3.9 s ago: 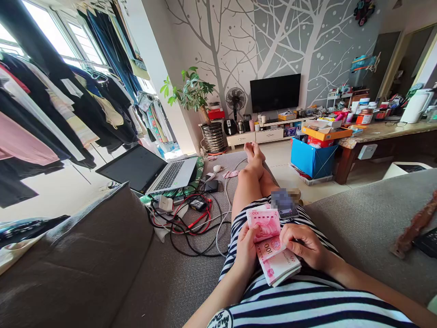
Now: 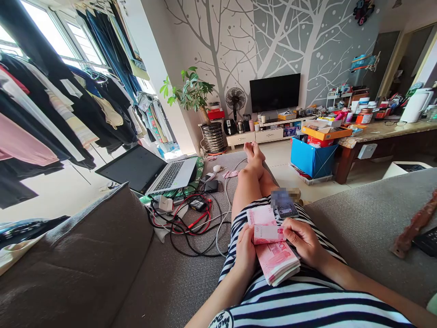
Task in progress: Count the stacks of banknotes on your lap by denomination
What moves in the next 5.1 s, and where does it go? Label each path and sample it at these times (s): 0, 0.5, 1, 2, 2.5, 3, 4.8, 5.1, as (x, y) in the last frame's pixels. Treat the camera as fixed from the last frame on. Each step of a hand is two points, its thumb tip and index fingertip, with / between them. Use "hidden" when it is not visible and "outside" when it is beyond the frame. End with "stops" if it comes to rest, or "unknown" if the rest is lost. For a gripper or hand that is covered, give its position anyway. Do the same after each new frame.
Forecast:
right hand: (284, 230)/(288, 242) (283, 236)/(282, 242) (283, 235)/(282, 241) (278, 227)/(285, 235) (278, 231)/(284, 238) (283, 238)/(283, 244) (276, 221)/(282, 227) (274, 222)/(279, 232)

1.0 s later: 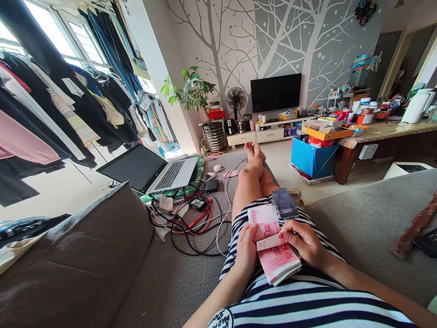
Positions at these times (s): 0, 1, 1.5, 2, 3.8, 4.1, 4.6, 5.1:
right hand: (284, 235)/(282, 241) (278, 227)/(286, 235) (279, 231)/(285, 237) (284, 238)/(283, 244) (277, 221)/(282, 227) (274, 222)/(280, 231) stops

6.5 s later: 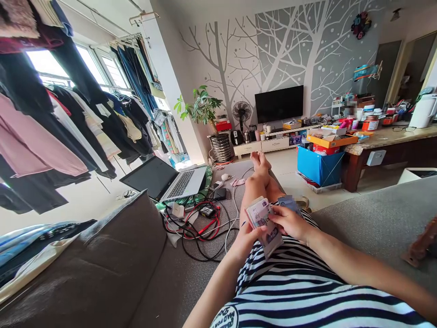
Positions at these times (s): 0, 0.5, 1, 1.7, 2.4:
stack of banknotes: (264, 225) (251, 230) (249, 231) (250, 235) (249, 235)
left hand: (266, 227)/(266, 214) (242, 218)/(244, 203) (241, 220)/(243, 206) (245, 224)/(250, 212) (245, 223)/(249, 211)
right hand: (264, 214)/(264, 221) (259, 235)/(262, 238) (260, 242)/(259, 239) (266, 252)/(267, 241) (265, 251)/(266, 243)

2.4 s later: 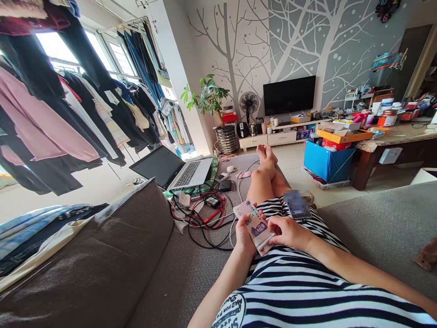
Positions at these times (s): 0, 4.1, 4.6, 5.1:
stack of banknotes: (255, 227) (252, 217) (252, 218) (254, 221)
right hand: (270, 243)/(272, 235) (254, 213)/(257, 217) (254, 210)/(255, 213) (252, 217)/(252, 205)

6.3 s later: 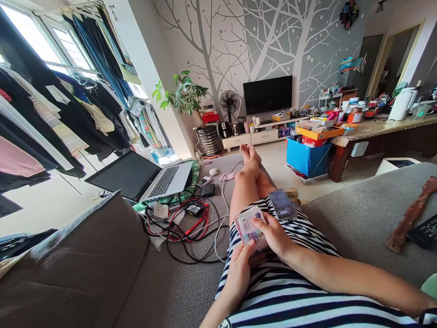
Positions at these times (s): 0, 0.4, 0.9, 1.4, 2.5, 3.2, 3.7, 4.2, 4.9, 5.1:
stack of banknotes: (251, 230) (251, 228) (247, 232) (250, 231) (244, 234) (245, 232) (243, 231) (247, 236) (250, 245) (251, 245)
left hand: (253, 240)/(258, 239) (248, 236)/(253, 232) (243, 237)/(250, 237) (249, 236)/(256, 234) unknown
right hand: (252, 218)/(250, 223) (259, 214)/(246, 226) (254, 223)/(244, 233) (252, 225)/(244, 227) (244, 248)/(237, 226) (251, 224)/(261, 229) (254, 227)/(257, 232) (265, 251)/(266, 262) (268, 255)/(269, 268) (259, 239)/(269, 245)

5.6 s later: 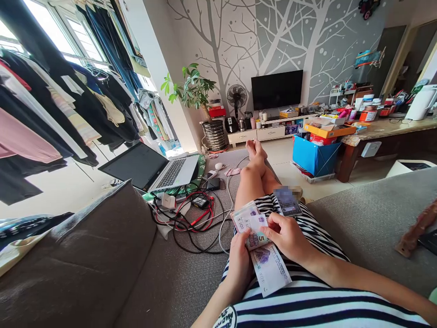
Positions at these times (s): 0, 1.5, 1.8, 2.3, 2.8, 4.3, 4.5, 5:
right hand: (261, 228)/(269, 235) (270, 238)/(270, 248) (270, 238)/(270, 248) (271, 240)/(270, 250) (265, 225)/(273, 234) (271, 240)/(271, 249) stops

